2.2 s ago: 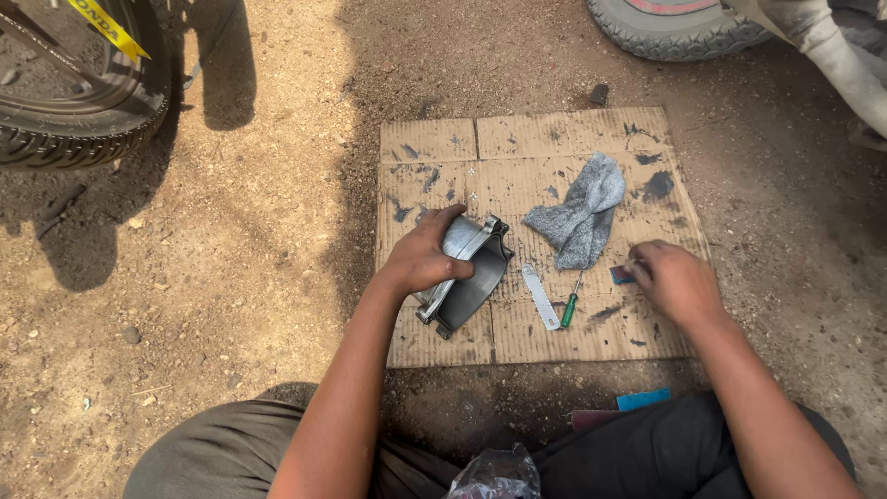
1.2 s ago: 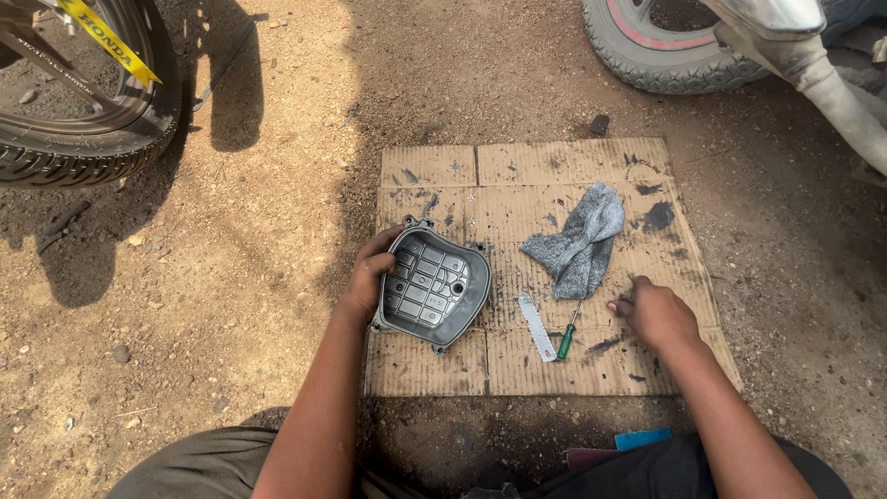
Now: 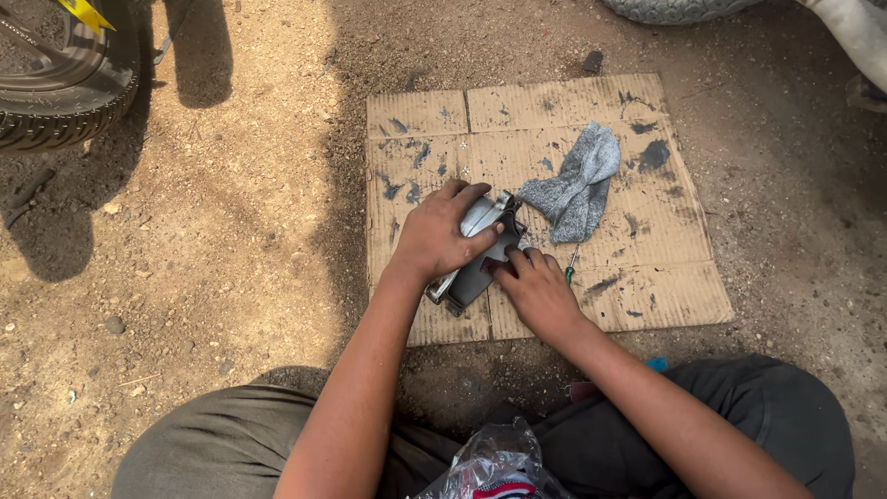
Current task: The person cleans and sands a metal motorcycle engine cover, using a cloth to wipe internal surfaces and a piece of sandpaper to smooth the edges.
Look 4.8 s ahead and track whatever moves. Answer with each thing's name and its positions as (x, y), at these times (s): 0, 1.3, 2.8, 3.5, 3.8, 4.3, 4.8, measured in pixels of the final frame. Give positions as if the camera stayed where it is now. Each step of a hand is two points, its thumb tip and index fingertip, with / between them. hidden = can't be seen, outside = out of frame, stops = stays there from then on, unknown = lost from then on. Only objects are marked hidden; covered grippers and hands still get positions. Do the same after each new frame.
small folded sandpaper piece: (495, 266) (474, 297) (508, 257) (512, 266) (509, 266) (504, 264) hidden
left hand: (497, 233)/(482, 187) (499, 258)/(495, 203) (491, 252)/(485, 201) (502, 262)/(499, 207) (501, 261)/(495, 203) stops
right hand: (516, 287)/(497, 268) (487, 317)/(468, 296) (518, 283)/(518, 278) (514, 296)/(513, 295) (515, 276)/(520, 280) (512, 282)/(513, 282) (514, 280)/(511, 278)

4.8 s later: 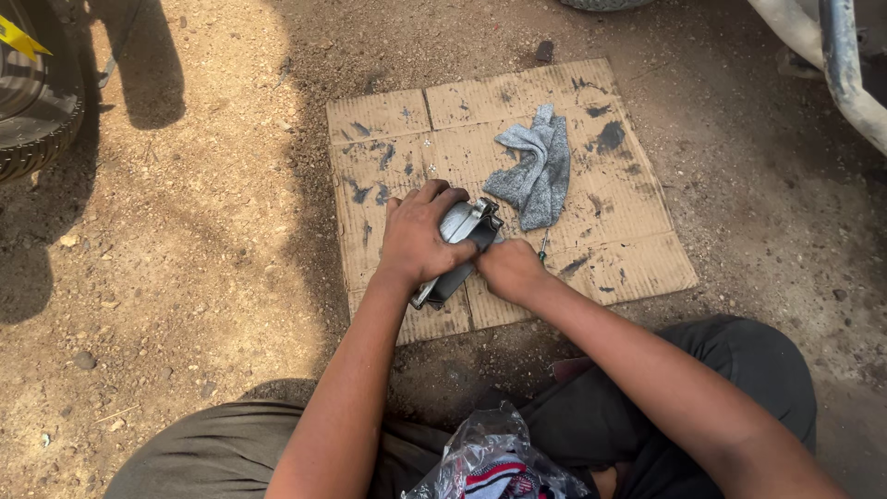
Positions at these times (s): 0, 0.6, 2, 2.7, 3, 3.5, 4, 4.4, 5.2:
small folded sandpaper piece: hidden hidden (491, 261) (472, 266) (484, 255) (452, 290) (493, 241) (487, 242) (478, 263)
right hand: (492, 271)/(489, 270) (465, 277)/(468, 262) (502, 260)/(498, 266) (483, 280)/(482, 258) (492, 273)/(488, 258) (476, 301)/(450, 284) (510, 262)/(488, 244) (494, 272)/(476, 261) (485, 279)/(472, 272)

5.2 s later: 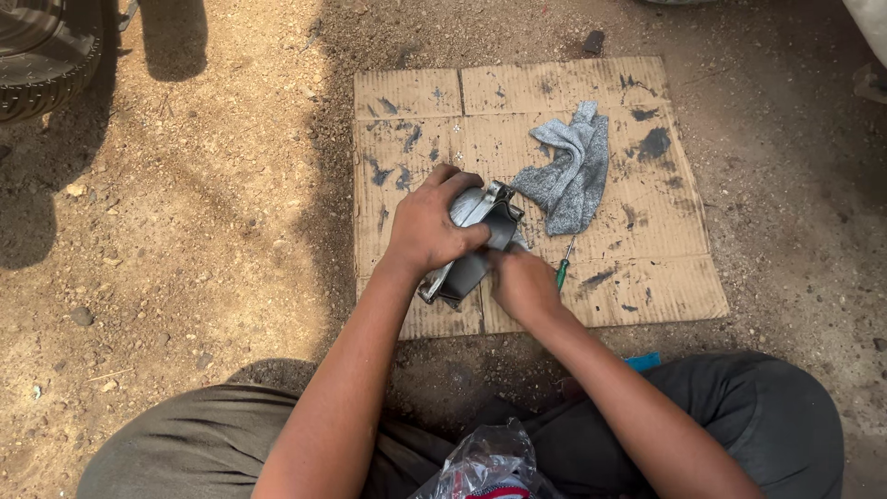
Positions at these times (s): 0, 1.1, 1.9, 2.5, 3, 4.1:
metal engine cover: (470, 243) (464, 242) (467, 241) (465, 252) (463, 242) (464, 225)
small folded sandpaper piece: (489, 256) (463, 285) (502, 233) (501, 241) (497, 251) (595, 211)
left hand: (480, 237)/(477, 185) (474, 236)/(473, 184) (480, 233)/(475, 183) (482, 250)/(481, 193) (474, 232)/(473, 183) (446, 203)/(444, 159)
right hand: (494, 274)/(482, 265) (491, 289)/(477, 271) (519, 267)/(494, 240) (497, 267)/(490, 260) (516, 272)/(501, 251) (582, 213)/(583, 185)

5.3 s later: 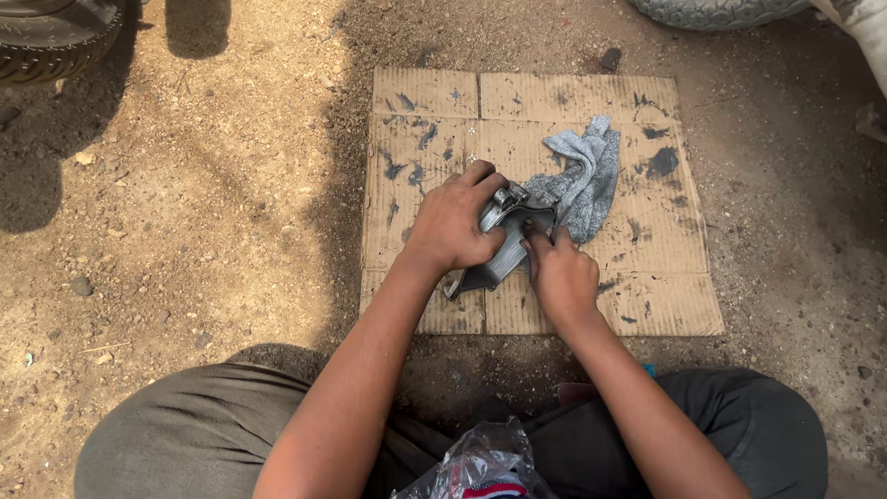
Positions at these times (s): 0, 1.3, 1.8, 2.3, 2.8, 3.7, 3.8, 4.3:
metal engine cover: (498, 238) (499, 241) (492, 226) (495, 245) (498, 265) (485, 270) (486, 271) (489, 281)
small folded sandpaper piece: (531, 233) (479, 281) (514, 301) (556, 281) (517, 319) (509, 332) (499, 327) (501, 274)
left hand: (500, 234)/(502, 187) (493, 235)/(500, 187) (463, 227)/(460, 178) (480, 248)/(447, 223) (478, 267)/(473, 230) (489, 262)/(468, 200) (495, 268)/(470, 193) (503, 291)/(479, 194)
right hand: (531, 251)/(537, 244) (480, 282)/(482, 285) (526, 308)/(516, 301) (554, 288)/(543, 272) (514, 332)/(508, 306) (502, 350)/(504, 318) (506, 348)/(493, 318) (499, 290)/(497, 281)

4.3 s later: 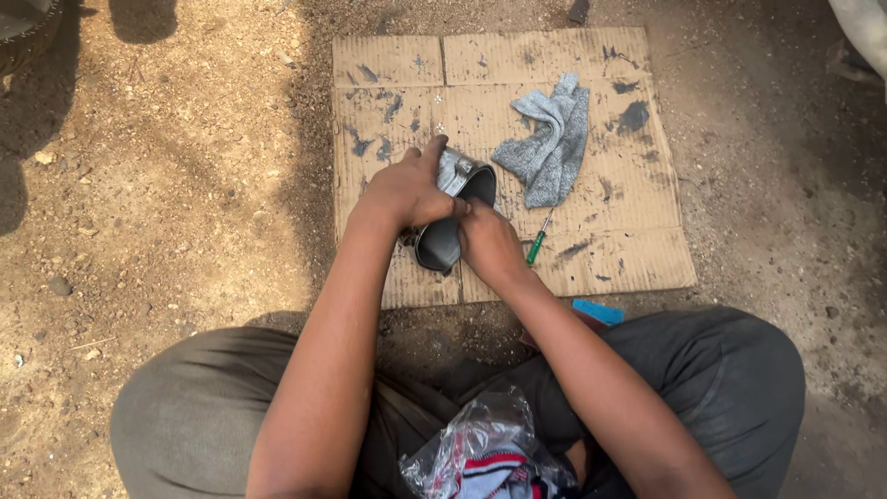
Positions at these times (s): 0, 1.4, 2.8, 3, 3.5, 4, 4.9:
small folded sandpaper piece: (464, 211) (442, 248) (473, 218) (455, 241) (469, 227) (477, 211) (473, 219)
left hand: (462, 216)/(435, 134) (460, 207)/(445, 136) (451, 197)/(438, 136) (455, 196)/(440, 135) (450, 200)/(439, 135) (452, 193)/(437, 135) (453, 194)/(452, 139)
right hand: (463, 225)/(461, 218) (475, 269)/(450, 242) (481, 248)/(458, 236) (478, 255)/(449, 237) (480, 255)/(455, 238) (493, 242)/(462, 230) (483, 255)/(455, 237)

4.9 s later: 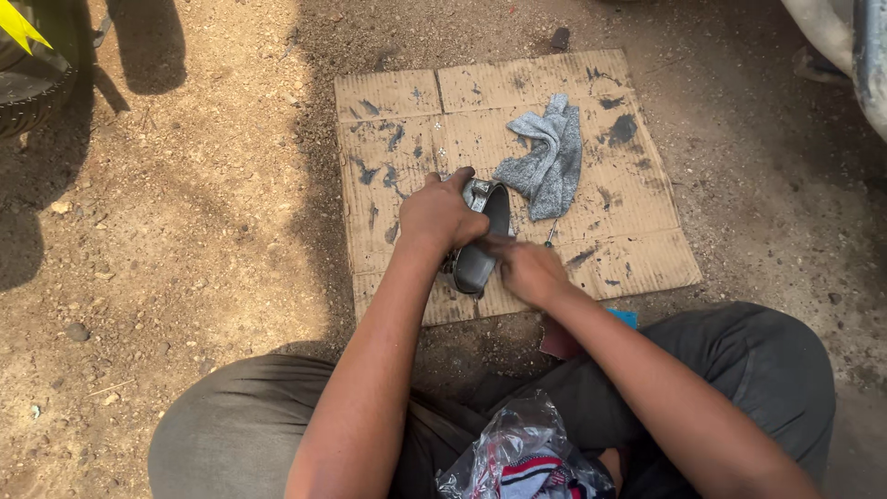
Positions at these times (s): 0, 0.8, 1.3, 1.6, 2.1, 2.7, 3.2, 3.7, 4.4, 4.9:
metal engine cover: (477, 236) (478, 243) (478, 245) (480, 242) (483, 243) (483, 243) (489, 243) (488, 235) (482, 225) (479, 204)
small folded sandpaper piece: (491, 245) (472, 284) (481, 269) (493, 250) (492, 261) (503, 252) (504, 256) (484, 275) (516, 236) (562, 182)
left hand: (472, 226)/(464, 168) (474, 230)/(469, 171) (471, 230)/(467, 173) (476, 231)/(470, 174) (474, 229)/(473, 175) (478, 230)/(472, 179) (478, 232)/(472, 178) (478, 222)/(470, 171) (466, 214)/(474, 144) (471, 210)/(471, 142)
right hand: (504, 281)/(474, 264) (502, 296)/(476, 274) (507, 301)/(471, 269) (511, 296)/(479, 268) (507, 294)/(479, 267) (520, 286)/(488, 267) (521, 276)/(493, 262) (518, 285)/(486, 267) (540, 249)/(513, 226) (579, 192)/(574, 169)

